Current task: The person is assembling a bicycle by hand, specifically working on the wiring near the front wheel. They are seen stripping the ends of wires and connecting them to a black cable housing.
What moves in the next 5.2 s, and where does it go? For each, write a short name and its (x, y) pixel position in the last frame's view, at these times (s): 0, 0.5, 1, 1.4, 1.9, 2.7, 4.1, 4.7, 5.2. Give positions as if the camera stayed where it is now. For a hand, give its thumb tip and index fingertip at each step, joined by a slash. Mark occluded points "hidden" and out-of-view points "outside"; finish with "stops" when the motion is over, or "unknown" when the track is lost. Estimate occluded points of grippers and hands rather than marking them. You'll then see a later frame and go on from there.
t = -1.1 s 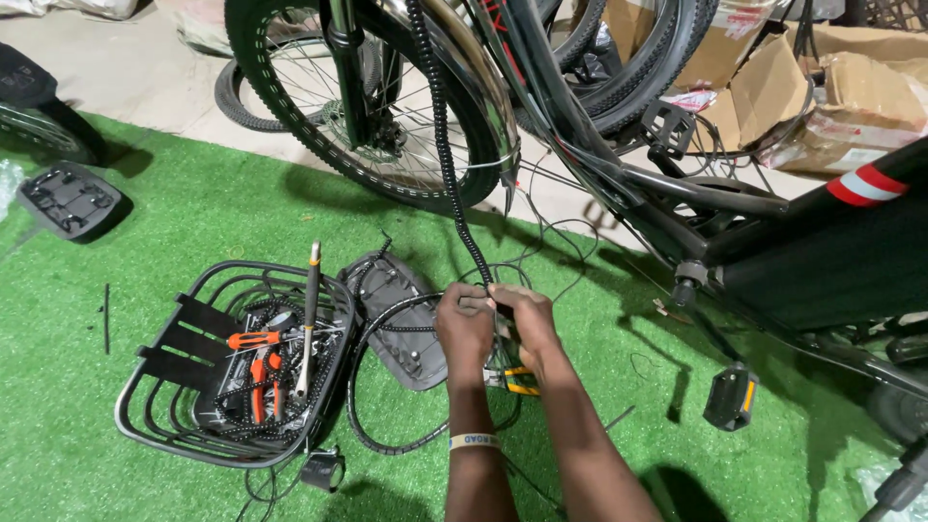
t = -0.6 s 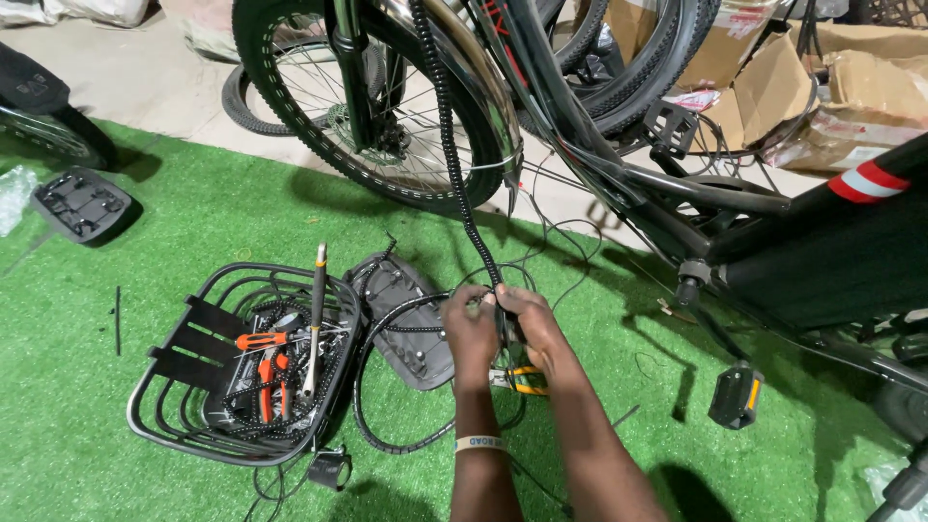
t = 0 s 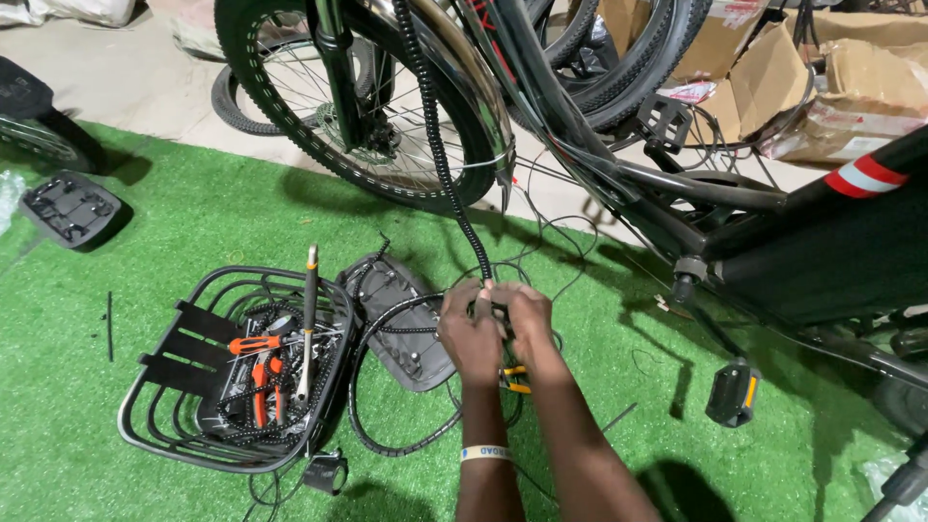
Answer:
black spiral-wrapped cable bundle: (458, 212) (483, 213) (480, 214) (470, 214) (459, 216) (455, 212) (462, 217) stops
right hand: (492, 290)/(494, 287) (507, 290)/(504, 282) (513, 285)/(519, 278) (500, 297)/(503, 290) (497, 290)/(494, 285) (492, 291)/(494, 291) (489, 299)/(493, 287) (491, 297)/(490, 294) (486, 303)/(488, 295)

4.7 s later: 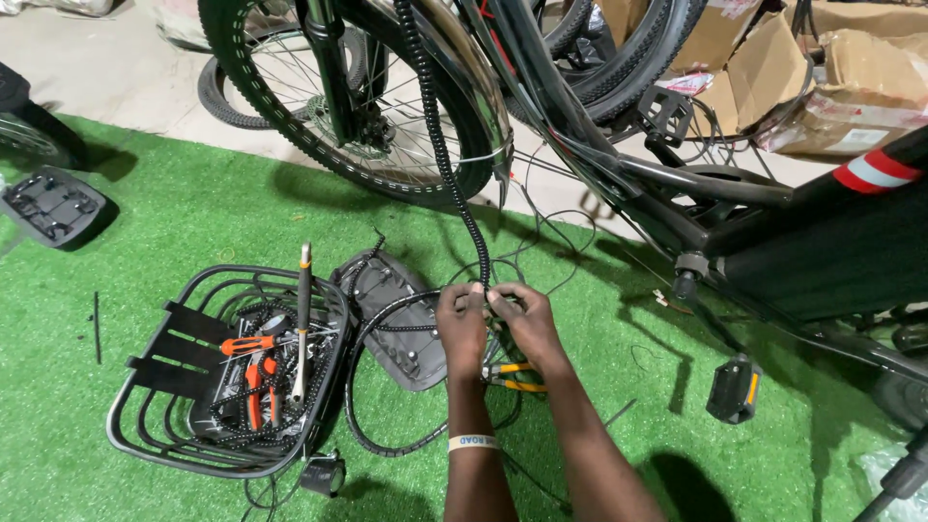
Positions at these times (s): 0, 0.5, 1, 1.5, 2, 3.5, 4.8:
black spiral-wrapped cable bundle: (465, 213) (462, 213) (463, 216) (457, 217) (462, 218) (459, 218) (498, 214)
left hand: (476, 287)/(477, 286) (471, 288)/(470, 285) (475, 298)/(477, 294) (482, 298)/(478, 291) (479, 296)/(477, 293) (492, 310)/(483, 321) (503, 307)/(507, 283)
right hand: (492, 294)/(491, 291) (487, 300)/(489, 291) (487, 302)/(488, 289) (483, 313)/(486, 294) (491, 302)/(498, 286) (499, 298)/(497, 291) (512, 394)/(526, 359)

